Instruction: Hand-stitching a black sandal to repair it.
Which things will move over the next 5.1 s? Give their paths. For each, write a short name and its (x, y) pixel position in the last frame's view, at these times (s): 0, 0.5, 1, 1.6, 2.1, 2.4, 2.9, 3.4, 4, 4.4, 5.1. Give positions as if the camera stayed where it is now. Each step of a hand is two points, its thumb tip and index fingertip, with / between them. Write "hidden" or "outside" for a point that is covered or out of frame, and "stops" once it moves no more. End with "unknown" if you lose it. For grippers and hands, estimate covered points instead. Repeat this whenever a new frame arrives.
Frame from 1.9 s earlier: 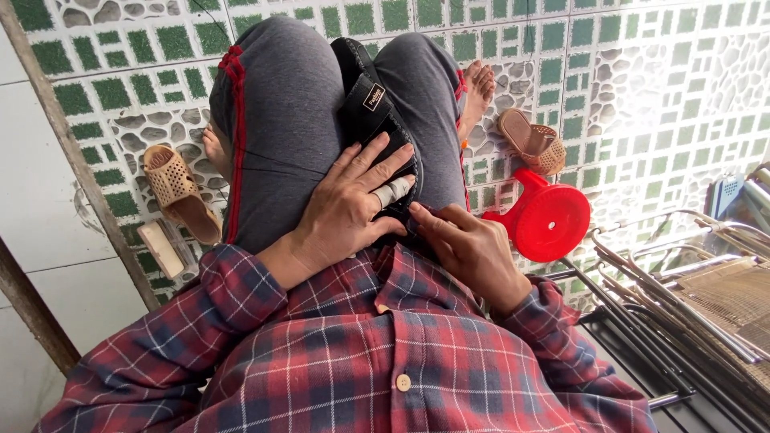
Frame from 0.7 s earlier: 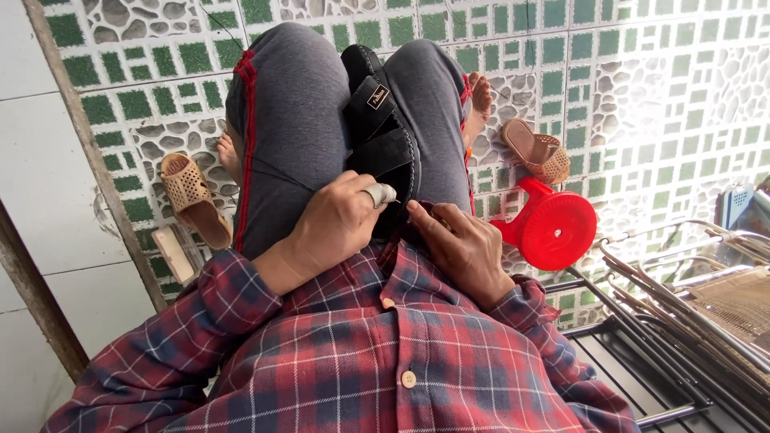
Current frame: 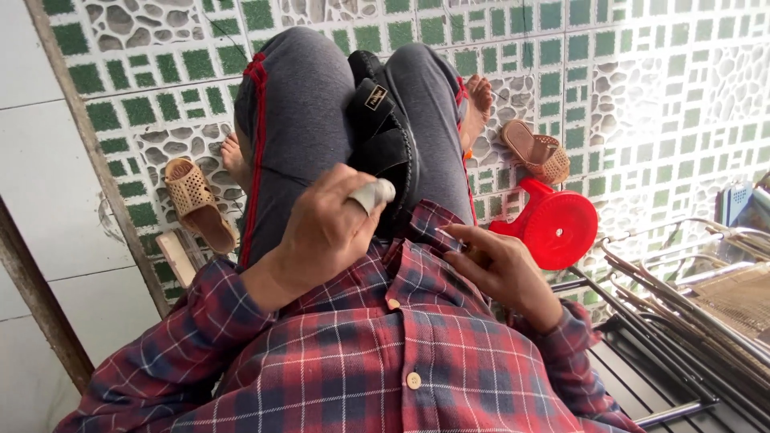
wooden-handled stitching awl: (460, 245) (457, 245) (459, 232) (428, 237) (605, 189) (549, 203) (456, 225) (458, 219) hidden hidden hidden
black thread: (403, 224) (407, 221) (412, 223) (394, 221) (439, 200) (435, 200) (419, 208) (426, 188) (369, 183) hidden hidden
left hand: (383, 195)/(383, 197) (387, 220)/(387, 216) (401, 209)/(388, 226) (384, 219)/(382, 226) (373, 204)/(372, 210) (390, 205)/(384, 205) (438, 149)/(438, 169) (468, 103)/(457, 124) (263, 98)/(257, 91) (396, 227)/(408, 177) (408, 225)/(415, 178)
right hand: (451, 256)/(446, 230) (443, 259)/(449, 247) (423, 233)/(426, 225) (424, 244)/(417, 226) (617, 199)/(613, 181) (531, 192)/(528, 166) (422, 231)/(424, 228) (426, 224)/(428, 226) (462, 221)/(455, 187) (436, 237)/(421, 205) (439, 233)/(423, 203)

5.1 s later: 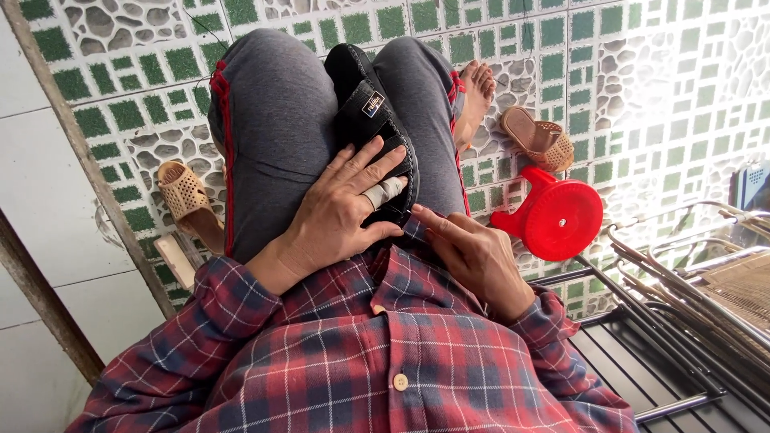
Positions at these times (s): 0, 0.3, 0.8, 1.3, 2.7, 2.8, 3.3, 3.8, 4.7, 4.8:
black sandal: (374, 130) (371, 129) (370, 128) (370, 137) (375, 142) (374, 144) (377, 143) (378, 144) (383, 146) (383, 148)
wooden-handled stitching awl: hidden hidden hidden (409, 216) (467, 236) (467, 235) (440, 252) (432, 241) (480, 211) (471, 209)
black thread: hidden hidden hidden (389, 237) (405, 224) (407, 224) (407, 235) (393, 217) (424, 206) (422, 208)
left hand: (400, 230)/(406, 181) (404, 231)/(406, 183) (402, 229)/(404, 184) (389, 254)/(392, 252) (378, 224)/(380, 217) (381, 229)/(382, 219) (405, 233)/(394, 241) (384, 216)/(380, 231) (390, 213)/(380, 212) (390, 217)/(379, 217)
right hand: (433, 238)/(415, 208) (439, 233)/(411, 206) (422, 226)/(405, 209) (422, 229)/(408, 212) (432, 233)/(435, 223) (429, 234)/(436, 221) (402, 250)/(411, 243) (410, 251)/(420, 227) (449, 213)/(461, 180) (444, 214)/(452, 182)

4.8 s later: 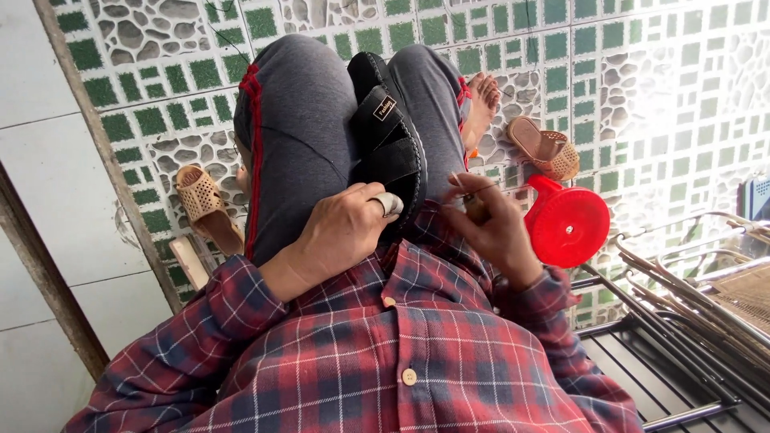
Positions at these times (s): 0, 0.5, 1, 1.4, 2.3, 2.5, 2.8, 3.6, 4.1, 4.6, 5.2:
black sandal: (389, 146) (387, 151) (387, 151) (391, 150) (384, 148) (384, 148) (379, 136) (382, 128) (375, 127) (371, 125) (386, 138)
wooden-handled stitching awl: (475, 204) (522, 194) (464, 227) (460, 224) (481, 221) (486, 220) hidden hidden hidden hidden (418, 211)
black thread: (427, 204) (388, 232) (414, 195) (424, 194) (372, 185) (372, 195) (352, 185) (286, 152) (286, 152) (286, 152) (390, 218)
left hand: (396, 211)/(386, 212) (363, 263)/(362, 256) (466, 126)/(466, 124) (467, 104)/(460, 118) (242, 74)/(259, 79) (166, 95)/(144, 80) (396, 222)/(405, 180) (410, 220)/(415, 177) (408, 220)/(415, 180) (403, 215)/(410, 175) (373, 239)/(363, 238)
right hand: (449, 211)/(455, 179) (490, 185)/(500, 186) (429, 229)/(445, 196) (428, 228)/(428, 228) (509, 201)/(493, 169) (465, 226)/(472, 183) (434, 232)/(421, 201) (443, 223)/(427, 194) (442, 224)/(423, 194) (424, 212)/(411, 192) (431, 225)/(414, 208)

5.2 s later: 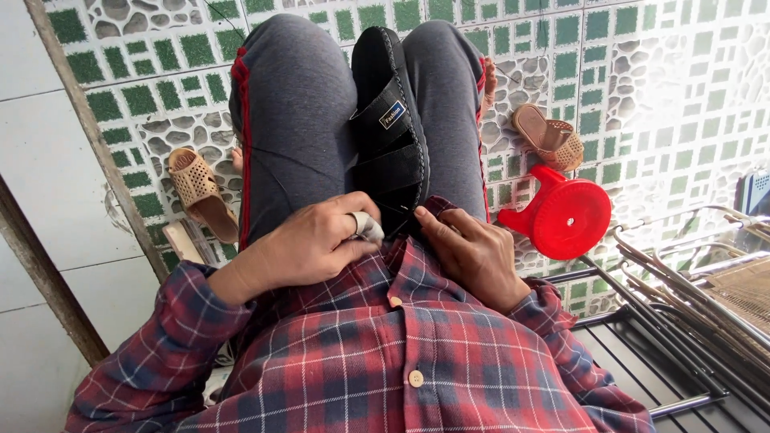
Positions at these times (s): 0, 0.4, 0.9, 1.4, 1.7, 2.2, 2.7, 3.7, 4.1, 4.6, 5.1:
black sandal: (391, 136) (380, 136) (376, 141) (386, 135) (383, 137) (382, 135) (384, 137) (379, 139) (390, 166) (391, 143) (386, 132)
wooden-handled stitching awl: (421, 215) (449, 227) (482, 241) (473, 217) (443, 236) (420, 228) (693, 183) (457, 218) (453, 217) (451, 227) (461, 225)
black thread: (391, 223) (297, 172) (437, 220) (418, 215) (410, 230) (392, 214) (460, 197) (418, 190) (411, 188) (398, 240) (424, 205)
left hand: (373, 244)/(362, 242) (393, 217)/(383, 220) (408, 215)/(407, 196) (381, 208)/(386, 202) (412, 218)/(388, 225) (391, 198)/(383, 209) (395, 203)/(396, 194) (469, 89)/(465, 98) (400, 78)/(411, 93) (388, 254)/(360, 242) (467, 157)/(457, 171)
right hand: (434, 230)/(417, 212) (433, 233)/(412, 213) (502, 261)/(481, 236) (442, 217)/(443, 208) (406, 242)/(414, 232) (418, 239)/(414, 222) (729, 163)/(725, 131) (421, 227)/(425, 224) (422, 226)/(425, 228) (414, 234)/(419, 233) (421, 231)/(427, 232)

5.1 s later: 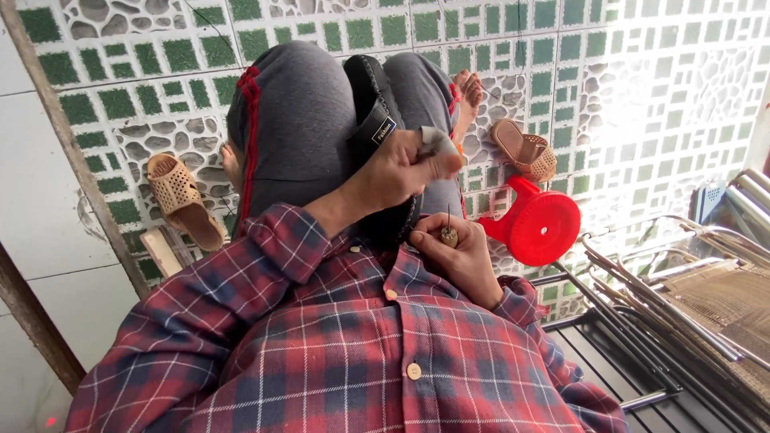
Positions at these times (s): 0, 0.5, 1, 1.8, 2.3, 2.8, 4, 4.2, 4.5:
black sandal: (378, 142) (375, 142) (379, 145) (373, 131) (374, 129) (395, 108) (383, 133) stops
wooden-handled stitching awl: (449, 235) (462, 234) hidden hidden hidden hidden (408, 211) (404, 214) (422, 224)
black thread: (415, 214) (421, 229) (367, 205) (292, 105) (292, 105) hidden (306, 131) (293, 136) (288, 135)
left hand: (458, 170)/(449, 182) (424, 210)/(422, 211) (243, 115)/(227, 83) (394, 237)/(405, 187) (394, 237)/(407, 186) (398, 221)/(409, 186) (386, 234)/(363, 236) (385, 256)/(388, 256) (376, 207)/(378, 206)
right hand: (411, 239)/(416, 240) (428, 244)/(431, 245) (429, 246)/(419, 211) (439, 236)/(412, 208) (424, 231)/(407, 211) (422, 236)/(406, 214) (429, 233)/(409, 211) stops

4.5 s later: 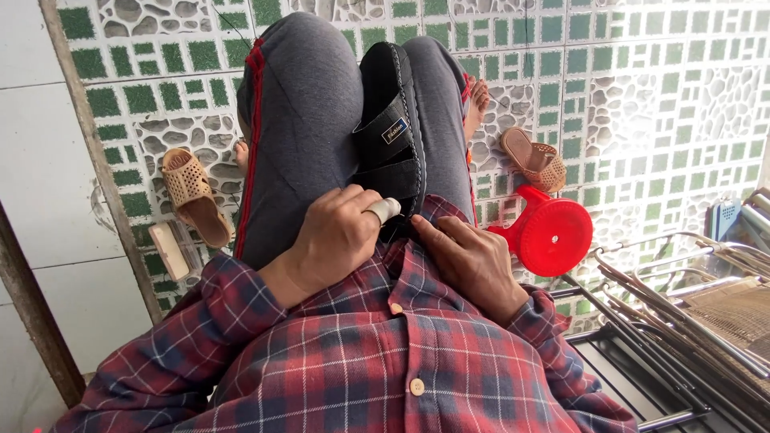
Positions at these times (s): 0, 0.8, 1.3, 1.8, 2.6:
wooden-handled stitching awl: (429, 230) (473, 255) (473, 213) (440, 253) (431, 231)
black thread: (301, 138) (428, 240) (421, 226) (412, 240) (408, 223)
left hand: (383, 212)/(386, 211) (395, 200)/(401, 194) (389, 221)/(391, 211) (402, 229)/(393, 230) (397, 216)/(389, 224)
right hand: (434, 237)/(414, 220) (470, 269)/(463, 238) (449, 216)/(449, 213) (409, 259)/(408, 249) (433, 247)/(427, 228)

